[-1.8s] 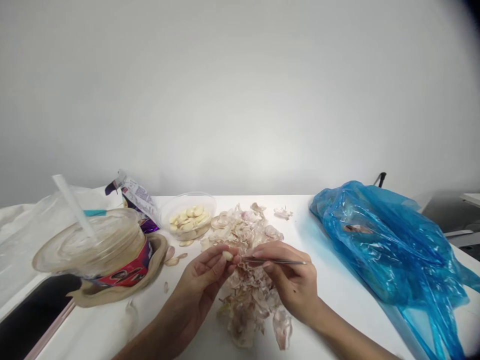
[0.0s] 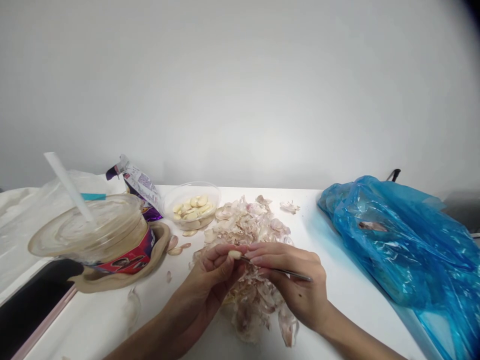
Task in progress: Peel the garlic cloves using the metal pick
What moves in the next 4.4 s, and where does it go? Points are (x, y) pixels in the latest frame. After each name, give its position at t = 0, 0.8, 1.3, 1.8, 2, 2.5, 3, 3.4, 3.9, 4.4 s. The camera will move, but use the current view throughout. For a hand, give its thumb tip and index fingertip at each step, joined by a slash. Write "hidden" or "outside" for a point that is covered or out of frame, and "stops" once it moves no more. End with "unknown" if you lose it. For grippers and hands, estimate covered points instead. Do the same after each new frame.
left hand: (240, 256)/(240, 249) (238, 254)/(238, 246) (235, 253)/(234, 253) (239, 255)/(236, 256) (240, 257)/(237, 258) (241, 257)/(238, 260) (240, 257)/(238, 260) (241, 257)/(237, 260) (241, 258)/(237, 264) (241, 259)/(237, 265)

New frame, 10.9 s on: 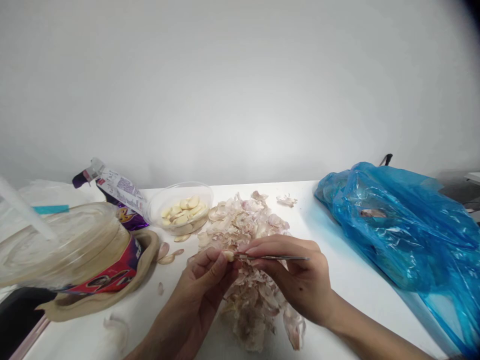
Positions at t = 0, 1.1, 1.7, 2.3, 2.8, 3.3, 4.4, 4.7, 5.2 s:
small pale garlic clove: (229, 256) (232, 265) (236, 269) (233, 263) (233, 264) (232, 267) stops
thin metal pick: (274, 258) (279, 262) (281, 255) (282, 269) (280, 268) (277, 261) (277, 258) (277, 256) (276, 260)
left hand: (231, 254)/(230, 258) (238, 261)/(234, 269) (246, 266)/(241, 269) (242, 261)/(239, 257) (242, 265)/(235, 260) (239, 265)/(230, 263) stops
right hand: (255, 262)/(246, 257) (260, 266)/(251, 266) (267, 257)/(258, 258) (260, 276)/(252, 271) (260, 275)/(252, 270) (263, 266)/(254, 267) (261, 265)/(254, 265) (262, 262)/(253, 264) (264, 266)/(254, 265)

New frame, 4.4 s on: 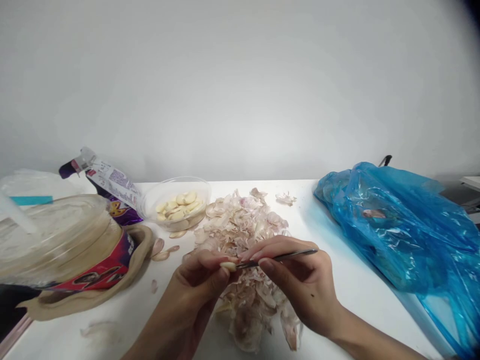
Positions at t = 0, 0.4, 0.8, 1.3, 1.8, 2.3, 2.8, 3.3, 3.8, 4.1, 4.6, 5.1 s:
small pale garlic clove: (229, 266) (231, 269) (229, 268) (229, 269) (231, 269) (230, 269) (230, 272) (231, 275) (233, 276) (231, 271) stops
thin metal pick: (277, 258) (278, 256) (278, 261) (278, 262) (278, 257) (278, 264) (281, 267) (281, 270) (281, 261) (281, 256) (281, 262) (277, 259)
left hand: (236, 264)/(227, 263) (239, 268)/(226, 264) (236, 266)/(225, 264) (236, 270)/(224, 269) (239, 270)/(227, 267) (237, 270)/(229, 273) (235, 272)/(228, 277) (230, 278)/(228, 282) (232, 281)/(231, 286) (235, 270)/(230, 271) (237, 271)/(232, 272) (236, 273)/(234, 275)
right hand: (260, 265)/(253, 266) (262, 262)/(252, 264) (264, 267)/(254, 265) (262, 265)/(253, 267) (262, 260)/(253, 262) (260, 272)/(253, 272) (262, 274)/(255, 273) (262, 278)/(253, 278) (263, 268)/(254, 270) (265, 261)/(256, 262) (263, 268)/(255, 265) (261, 263)/(251, 265)

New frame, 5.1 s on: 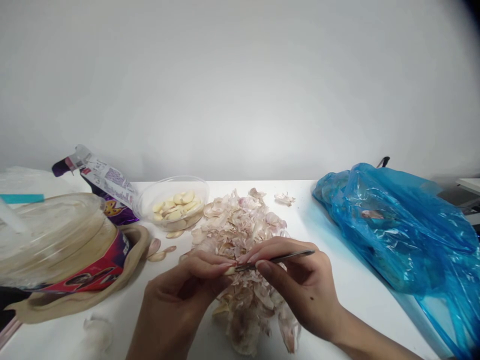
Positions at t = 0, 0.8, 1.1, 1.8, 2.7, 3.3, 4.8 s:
small pale garlic clove: (229, 271) (227, 266) (222, 262) (225, 260) (216, 257) (221, 256) (234, 263)
thin metal pick: (275, 260) (274, 253) (272, 254) (273, 248) (287, 243) (289, 273) (283, 290)
left hand: (233, 274)/(231, 276) (233, 267)/(225, 266) (226, 261)/(220, 258) (231, 260)/(224, 254) (223, 258)/(219, 247) (225, 256)/(223, 246) (240, 269)/(229, 241)
right hand: (258, 264)/(249, 266) (260, 256)/(251, 258) (257, 258)/(245, 261) (257, 249)/(249, 254) (275, 243)/(268, 248) (266, 270)/(256, 266) (256, 290)/(244, 283)

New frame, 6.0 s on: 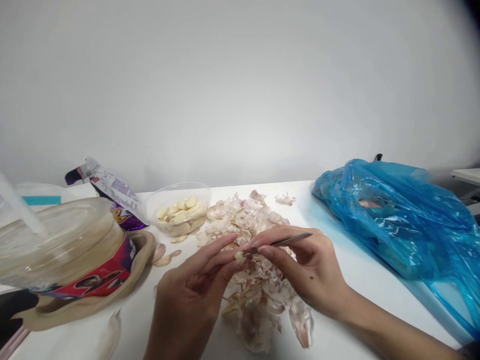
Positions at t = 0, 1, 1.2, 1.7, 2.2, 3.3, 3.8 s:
small pale garlic clove: (240, 256) (240, 250) (244, 247) (247, 238) (249, 243) stops
thin metal pick: (277, 244) (291, 243) (280, 218) (286, 232) (286, 233) (290, 234) (291, 236)
left hand: (242, 262)/(237, 237) (243, 253)/(240, 238) (250, 250)/(243, 234) (253, 241)/(249, 231) (254, 244)/(249, 235) (255, 246)/(250, 236) (255, 248)/(252, 240)
right hand: (263, 251)/(252, 255) (280, 247)/(263, 239) (271, 224)/(260, 214) (275, 237)/(263, 228) (275, 240)/(264, 233) (277, 240)/(265, 234) (279, 239)/(266, 238)

